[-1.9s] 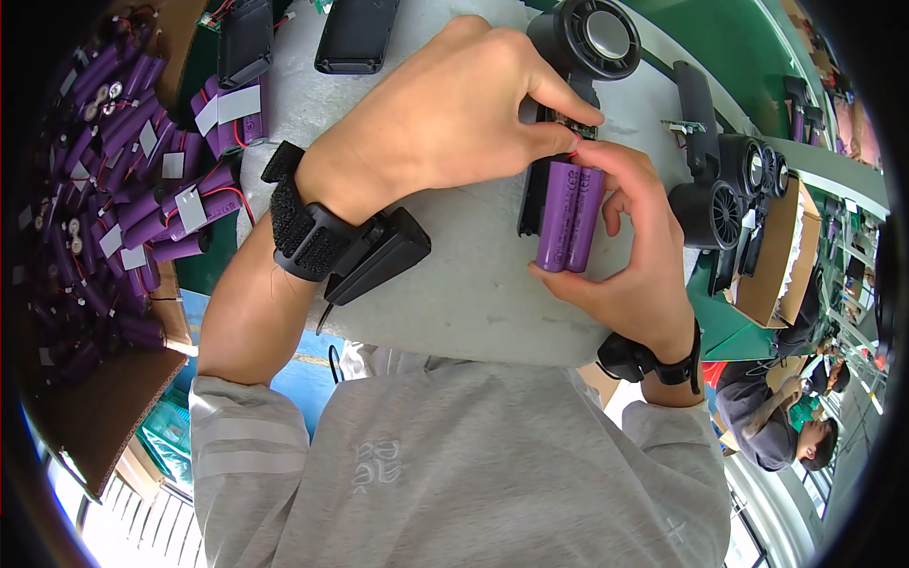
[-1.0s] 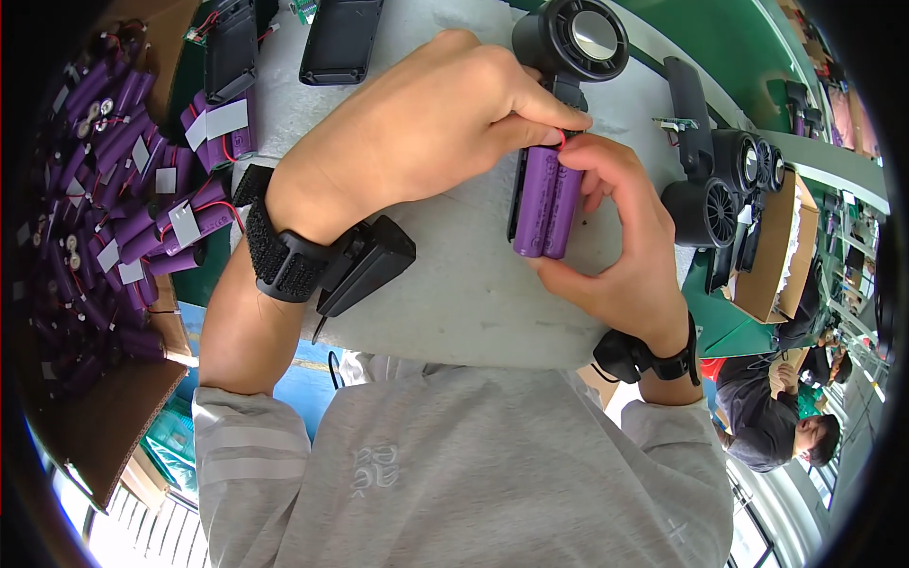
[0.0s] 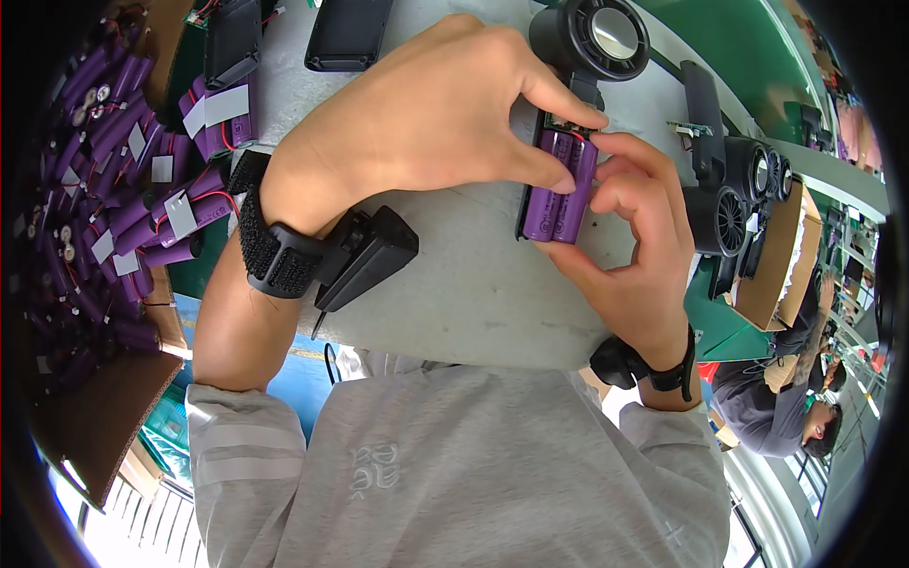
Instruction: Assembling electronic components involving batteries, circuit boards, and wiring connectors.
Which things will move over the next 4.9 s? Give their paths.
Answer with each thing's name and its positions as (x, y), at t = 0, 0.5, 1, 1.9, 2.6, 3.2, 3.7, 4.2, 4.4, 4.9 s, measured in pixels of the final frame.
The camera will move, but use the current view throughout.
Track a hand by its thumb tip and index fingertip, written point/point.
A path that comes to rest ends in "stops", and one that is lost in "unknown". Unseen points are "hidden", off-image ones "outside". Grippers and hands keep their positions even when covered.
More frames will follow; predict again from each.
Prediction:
purple two-cell battery pack: (560, 187) (554, 180) (558, 177) outside stops
black handheld fan housing: (579, 85) (577, 84) (578, 95) outside stops
purple two-cell battery pack: (230, 112) (230, 112) (230, 112) (230, 112) (241, 101) (347, 110) (571, 169) (626, 187) (628, 191) (626, 209)
black handheld fan housing: (348, 33) (348, 33) (348, 33) (348, 33) (348, 33) (348, 33) outside (587, 61) (595, 130) (600, 133)
white adhesive backing paper: (227, 104) (227, 104) (227, 104) (227, 104) (240, 99) (299, 125) (567, 180) (614, 200) hidden hidden
left hand: (557, 174)/(595, 126) (537, 167)/(582, 119) (547, 165)/(586, 116) (537, 11)/outside (270, 114)/(215, 47) (322, 182)/(334, 93) outside (621, 73)/(594, 44) (607, 138)/(608, 101) (548, 172)/(563, 142)
right hand: (548, 232)/(589, 195) (546, 233)/(579, 160) (548, 245)/(567, 146) (529, 147)/(527, 85) (565, 94)/(534, 76) (529, 135)/(492, 107) (537, 110)/(522, 107) (595, 124)/(593, 116) (587, 178)/(617, 137) (591, 197)/(608, 160)

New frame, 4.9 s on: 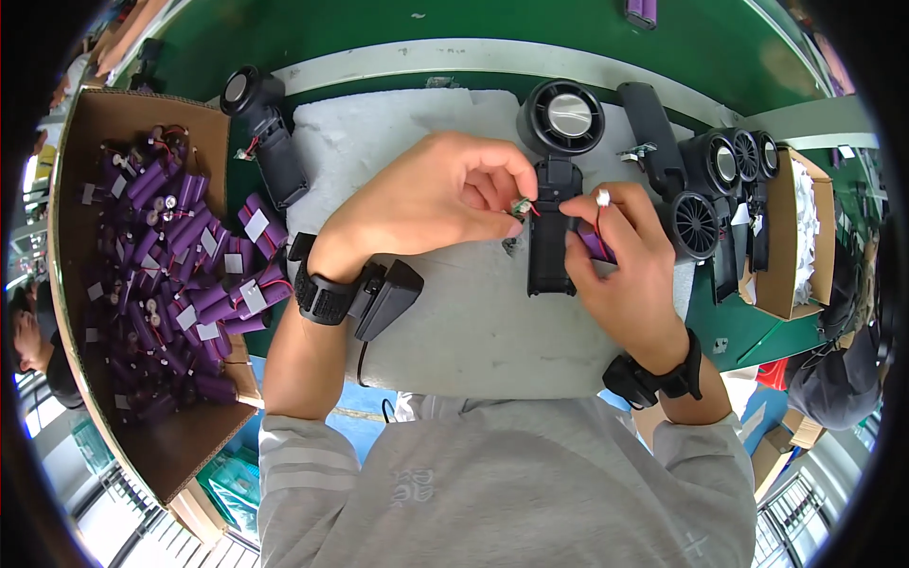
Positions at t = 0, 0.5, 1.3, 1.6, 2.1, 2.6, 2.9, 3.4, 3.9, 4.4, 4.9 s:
purple two-cell battery pack: (598, 243) (597, 246) (591, 247) (593, 247) (592, 245) (596, 249) (583, 273) (577, 261) hidden hidden hidden
black handheld fan housing: (557, 185) (562, 193) (561, 193) (565, 192) (564, 194) (554, 207) stops
white adhesive backing paper: hidden hidden hidden hidden hidden (599, 264) (590, 288) hidden hidden hidden hidden
left hand: (516, 231)/(524, 203) (533, 250)/(546, 222) (492, 220)/(526, 223) (527, 237)/(550, 229) (535, 234)/(543, 223) (518, 229)/(524, 221) (527, 240)/(533, 221) (526, 245)/(541, 219) (526, 237)/(540, 212) (524, 228)/(550, 185) (522, 224)/(552, 188)
right hand: (569, 240)/(569, 206) (559, 234)/(566, 222) (558, 233)/(563, 220) (563, 234)/(566, 220) (559, 236)/(564, 219) (585, 235)/(585, 219) (591, 239)/(584, 227) (574, 228)/(569, 222) (559, 230)/(551, 211) stops

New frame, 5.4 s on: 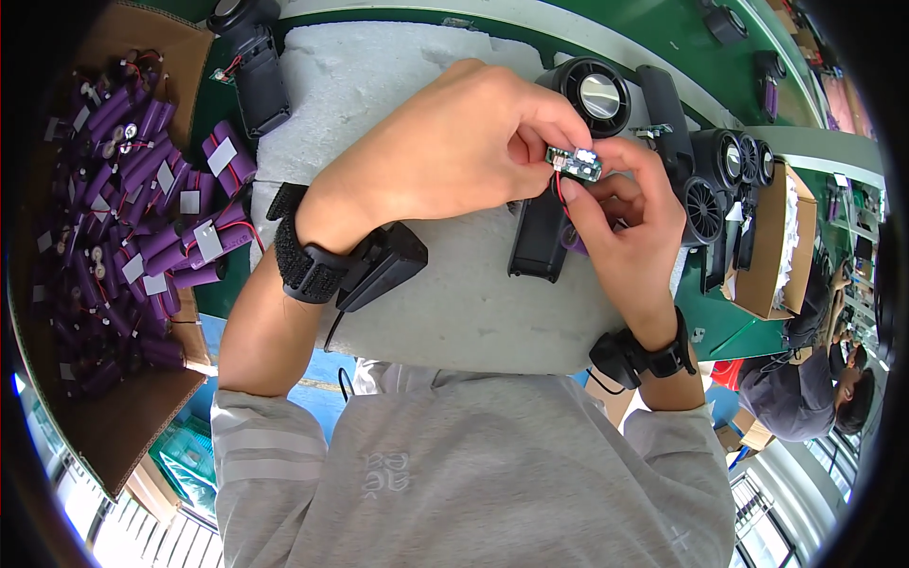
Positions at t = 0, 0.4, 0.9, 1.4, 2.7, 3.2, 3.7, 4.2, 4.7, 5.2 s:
left hand: (530, 171)/(576, 148) (532, 167)/(561, 149) (535, 169)/(559, 154) (533, 176)/(528, 138) (529, 183)/(533, 146) (529, 182)/(534, 143) (530, 183)/(535, 144) (527, 185)/(534, 145) (534, 190)/(537, 146) (555, 163)/(568, 157)
right hand: (564, 182)/(589, 151) (561, 181)/(585, 148) (561, 181)/(578, 144) stops

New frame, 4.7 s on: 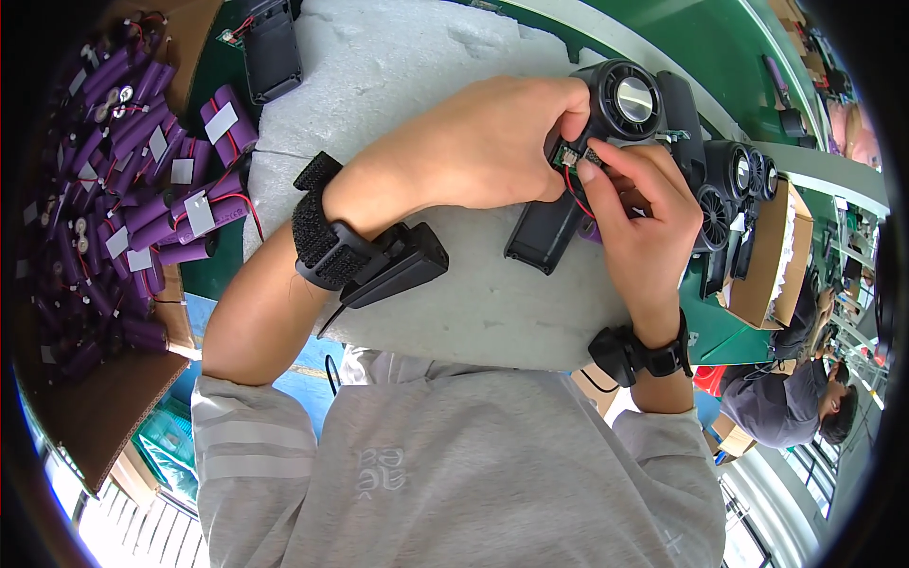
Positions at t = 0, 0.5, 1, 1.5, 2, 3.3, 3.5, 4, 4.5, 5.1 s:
purple two-cell battery pack: (591, 230) (591, 230) (591, 230) (591, 230) (603, 195) (600, 191) (601, 191) (609, 193) (609, 193) (587, 243)
black handheld fan housing: (578, 168) (579, 163) (576, 167) (569, 124) (572, 126) (571, 126) (569, 126) (563, 126) (565, 124) (559, 119)
white adhesive backing paper: hidden hidden hidden (619, 205) (624, 195) (619, 190) (621, 188) (711, 195) hidden hidden
left hand: (549, 180)/(556, 136) (574, 155)/(586, 150) (562, 161)/(593, 161) (549, 123)/(582, 116) (541, 134)/(586, 116) (547, 133)/(587, 113) unknown

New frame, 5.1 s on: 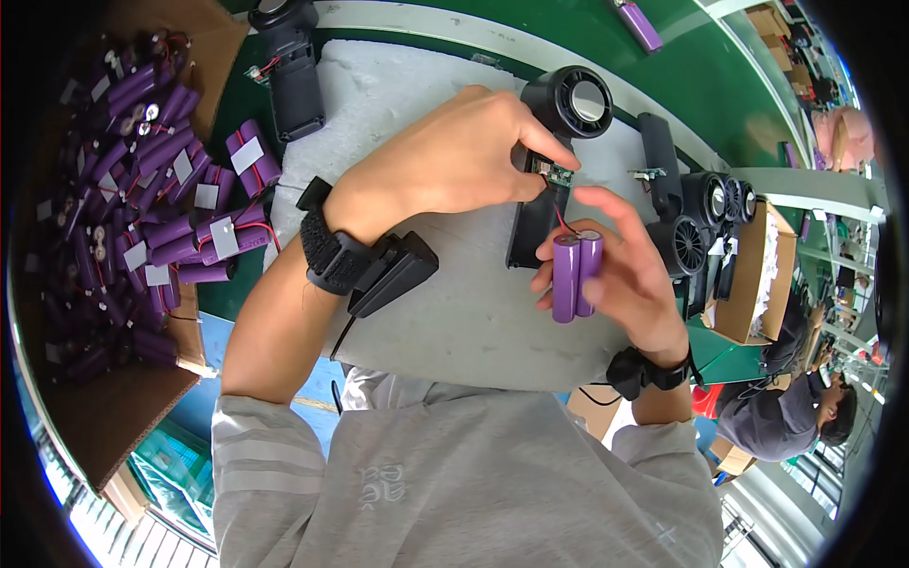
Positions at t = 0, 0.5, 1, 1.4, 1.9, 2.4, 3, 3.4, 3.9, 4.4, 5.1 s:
purple two-cell battery pack: (575, 275) (596, 259) (576, 253) (552, 238) (549, 230) (545, 222) (546, 222) (543, 228) (557, 221) (569, 244) outside
black handheld fan housing: (551, 166) (647, 152) (638, 155) (633, 151) (607, 140) (580, 136) (570, 161) (562, 189) (583, 180) (628, 174) outside
left hand: (522, 187)/(557, 165) (540, 194)/(564, 168) (543, 185)/(563, 169) (544, 182)/(563, 167) (541, 181)/(571, 164) (547, 183)/(567, 164) (534, 209)/(566, 167) (546, 212)/(577, 165) (542, 208)/(576, 164) (529, 210)/(567, 166) (520, 81)/(525, 54)
right hand: (579, 298)/(570, 185) (575, 332)/(575, 204) (562, 317)/(572, 197) (535, 294)/(552, 197) (532, 280)/(548, 206) (531, 269)/(548, 228) (534, 263)/(565, 227) (529, 261)/(559, 219) (524, 263)/(556, 180) (518, 263)/(543, 189) (566, 155)/(599, 92)

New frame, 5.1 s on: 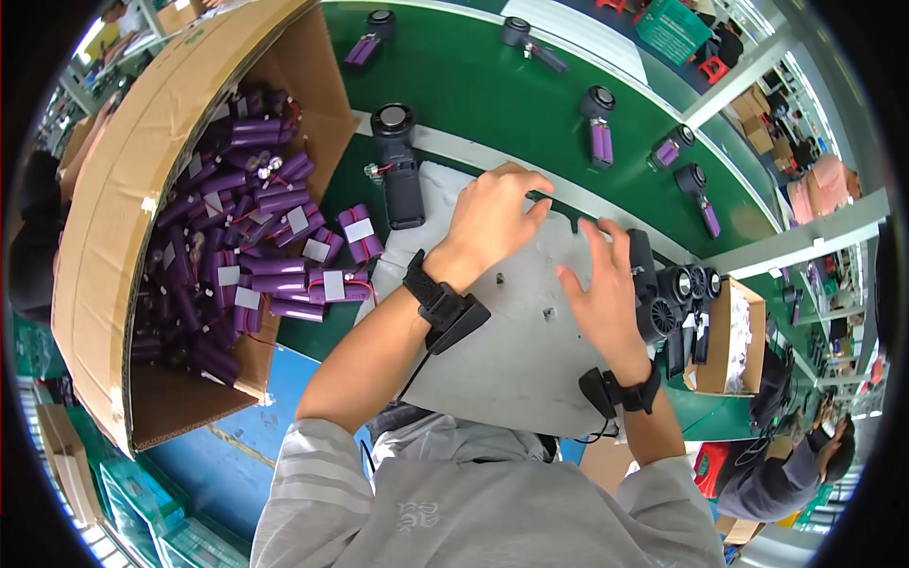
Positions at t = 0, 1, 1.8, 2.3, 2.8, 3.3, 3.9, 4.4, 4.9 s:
black handheld fan housing: (531, 45) (561, 64) (573, 276) (568, 300) (568, 300) (556, 296) (575, 276) stops
purple two-cell battery pack: (338, 285) (338, 285) (338, 285) (331, 280) (500, 293) (597, 322) (593, 311) (586, 317) (581, 317)
left hand: (544, 208)/(548, 188) (554, 249)/(561, 237) (523, 251)/(517, 222) (318, 296)/(336, 255) (501, 341)/(497, 272) (536, 327)/(543, 278) (544, 303)/(554, 268) (541, 303)/(562, 286) (532, 293)/(559, 288)
right hand: (572, 259)/(594, 214) (571, 94)/(578, 78) (568, 342)/(561, 325) (564, 336)/(562, 327) (582, 332)/(579, 308) (567, 327)/(579, 302) (563, 305)/(579, 289) (566, 310)/(576, 287) (561, 309)/(577, 274)

